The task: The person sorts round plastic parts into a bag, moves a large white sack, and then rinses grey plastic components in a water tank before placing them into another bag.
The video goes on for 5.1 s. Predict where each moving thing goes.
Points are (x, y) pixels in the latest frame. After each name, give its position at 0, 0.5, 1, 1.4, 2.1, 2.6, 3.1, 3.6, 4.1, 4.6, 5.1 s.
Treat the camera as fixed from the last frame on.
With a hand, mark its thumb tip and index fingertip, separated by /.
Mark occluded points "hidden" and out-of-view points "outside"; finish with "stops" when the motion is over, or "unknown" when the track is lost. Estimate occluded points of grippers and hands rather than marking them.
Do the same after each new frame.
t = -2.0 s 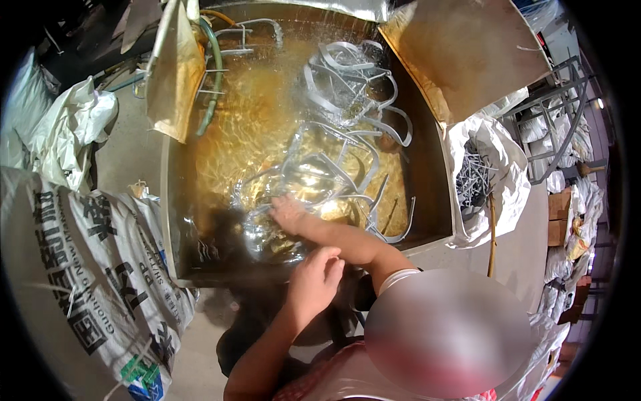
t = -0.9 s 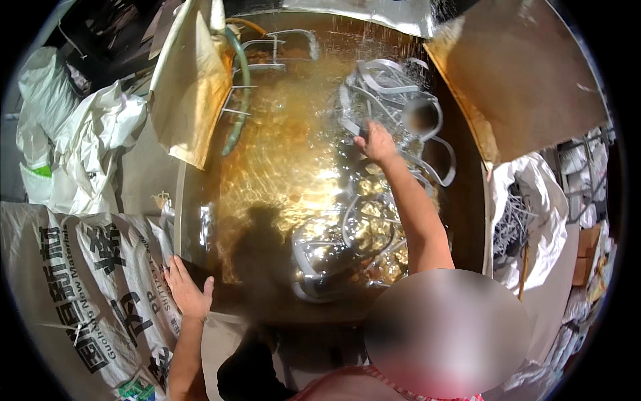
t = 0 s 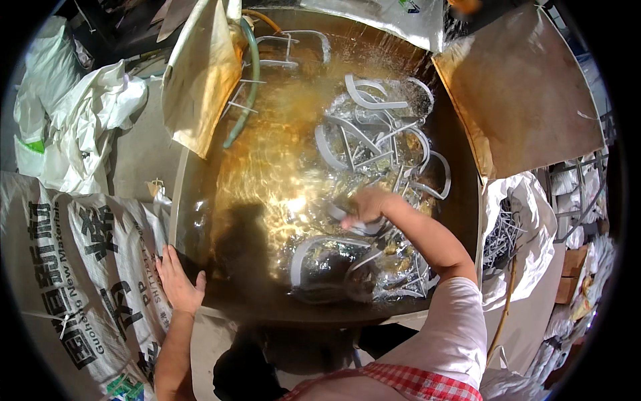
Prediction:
left hand: (198, 275)/(169, 246) (198, 274)/(170, 245) (201, 271)/(173, 241) (198, 273)/(171, 244) (201, 272)/(173, 242) (200, 274)/(172, 245) (200, 280)/(172, 250) (203, 282)/(174, 256) (252, 237)/(240, 210) (247, 214)/(243, 220) (248, 196)/(247, 193)
right hand: (336, 218)/(341, 193) (345, 165)/(346, 129) (366, 213)/(361, 198) (318, 146)/(313, 126) (327, 141)/(329, 138) (262, 134)/(261, 111) (262, 100)/(257, 76) (270, 107)/(270, 108) (264, 206)/(268, 204) (237, 132)/(241, 131) (241, 128)/(239, 134)

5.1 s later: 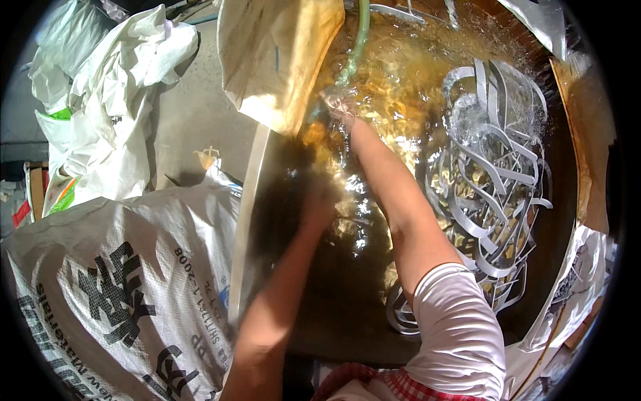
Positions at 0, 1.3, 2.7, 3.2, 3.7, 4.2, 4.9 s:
bunch of curved grey plastic handles: (413, 12) (413, 12) (413, 12) (421, 60) (402, 217) (364, 307) (377, 268)
left hand: (333, 188)/(329, 180) (316, 115)/(306, 111) (261, 189)/(240, 188) (268, 182)/(244, 182) (370, 282)/(369, 257) (355, 312)/(354, 303) (370, 281)/(359, 279)
right hand: (325, 92)/(319, 98) (328, 110)/(330, 110) (381, 38)/(381, 40) (447, 102)/(442, 97) (426, 249)/(426, 254) (436, 326)/(435, 313) (393, 302)/(391, 292)

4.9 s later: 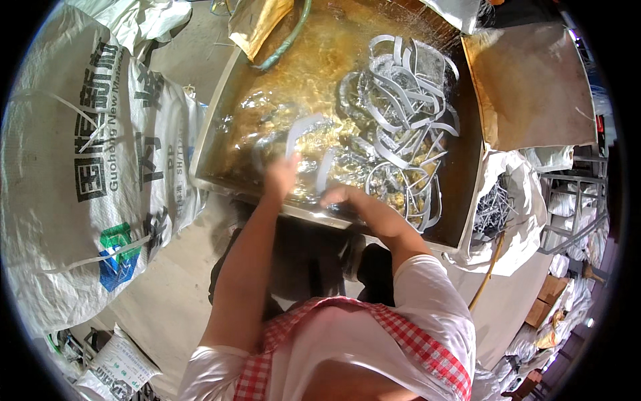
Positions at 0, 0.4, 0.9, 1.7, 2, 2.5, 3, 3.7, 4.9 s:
bunch of curved grey plastic handles: (301, 135) (293, 123) (306, 138) (287, 150) (248, 131) (253, 140) (282, 166) (314, 137) (292, 150)
left hand: (298, 154)/(291, 159) (320, 142)/(307, 120) (319, 161)/(316, 136) (304, 156)/(307, 146) (265, 166)/(268, 145) (231, 208)/(246, 176) (247, 230)/(255, 203) (327, 178)/(322, 172) (323, 185)/(336, 147)
right hand: (322, 203)/(322, 200) (367, 175)/(364, 152) (356, 175)/(353, 155) (317, 197)/(314, 184) (373, 149)/(368, 154) (388, 125)/(353, 133) (376, 116)/(358, 110) (410, 133)/(440, 114) (355, 144)/(350, 100)

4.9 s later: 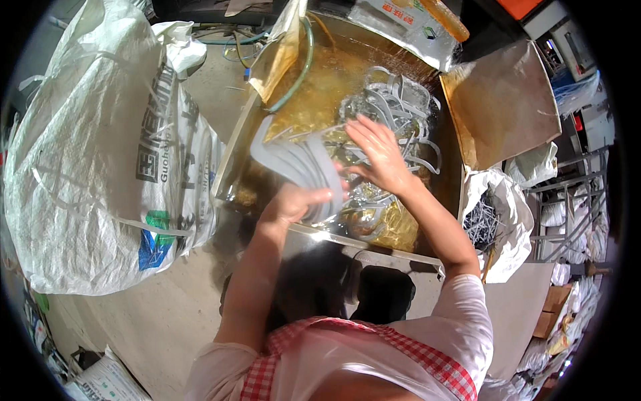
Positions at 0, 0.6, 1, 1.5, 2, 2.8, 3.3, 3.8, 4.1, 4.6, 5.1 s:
bunch of curved grey plastic handles: (303, 168) (317, 194) (353, 124) (305, 114) (286, 124) hidden hidden (91, 5) (94, 22) (138, 47) hidden
large white printed woven sack: (108, 165) (108, 165) (108, 165) (108, 165) (108, 165) (108, 165) (108, 165) (108, 165) (114, 163) (89, 161) (101, 165)
left hand: (328, 192)/(336, 167) (326, 201)/(360, 201) (336, 186)/(305, 140) (294, 165)/(285, 151) (283, 168)/(276, 157) unknown
right hand: (350, 166)/(345, 131) (317, 170)/(305, 148) (362, 133)/(364, 124) (388, 163)/(344, 146) (455, 187)/(459, 180) outside unknown

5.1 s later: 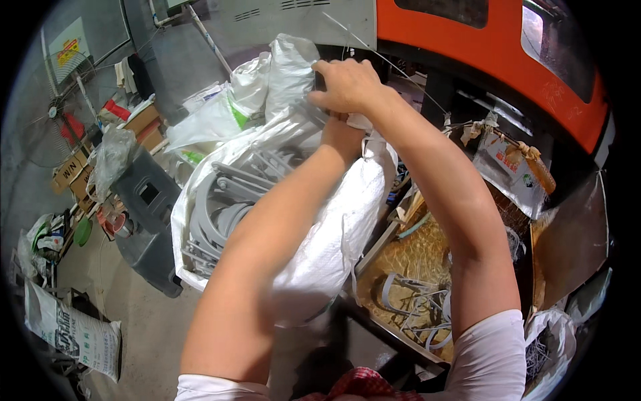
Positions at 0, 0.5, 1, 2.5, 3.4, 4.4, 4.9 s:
bunch of curved grey plastic handles: hidden hidden hidden (421, 269) (442, 291) (436, 277) (407, 281)
large white printed woven sack: (295, 221) (282, 212) (279, 222) (297, 223) stops
left hand: (374, 127)/(375, 103) (368, 94)/(367, 78) (307, 109)/(310, 100) (426, 262)/(428, 261) (444, 294)/(444, 295) (437, 293)/(437, 278) (423, 287)/(425, 286)
right hand: (333, 97)/(332, 76) (344, 73)/(348, 71) (453, 142)/(455, 137) (457, 326)/(452, 319) (437, 309)/(446, 297) (459, 301)/(460, 293) (442, 277)/(432, 283)

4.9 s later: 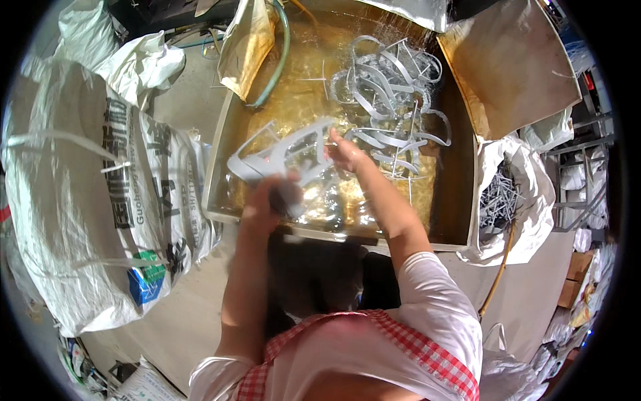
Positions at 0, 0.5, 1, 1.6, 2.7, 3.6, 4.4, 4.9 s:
bunch of curved grey plastic handles: (275, 162) (245, 170) (287, 169) (310, 175) (295, 136) (217, 18) hidden (51, 140)
large white printed woven sack: (100, 195) (100, 195) (100, 195) (100, 195) (100, 195) (100, 195) (105, 194) (90, 224)
left hand: (277, 176)/(286, 168) (255, 164)/(266, 162) (295, 181)/(300, 164) (279, 163)/(280, 140) (283, 172)/(278, 170) unknown
right hand: (329, 131)/(324, 140) (341, 141)/(343, 134) (352, 196)/(346, 177) (322, 145)/(313, 131) (356, 184)/(350, 178) (224, 57)/(233, 41) unknown

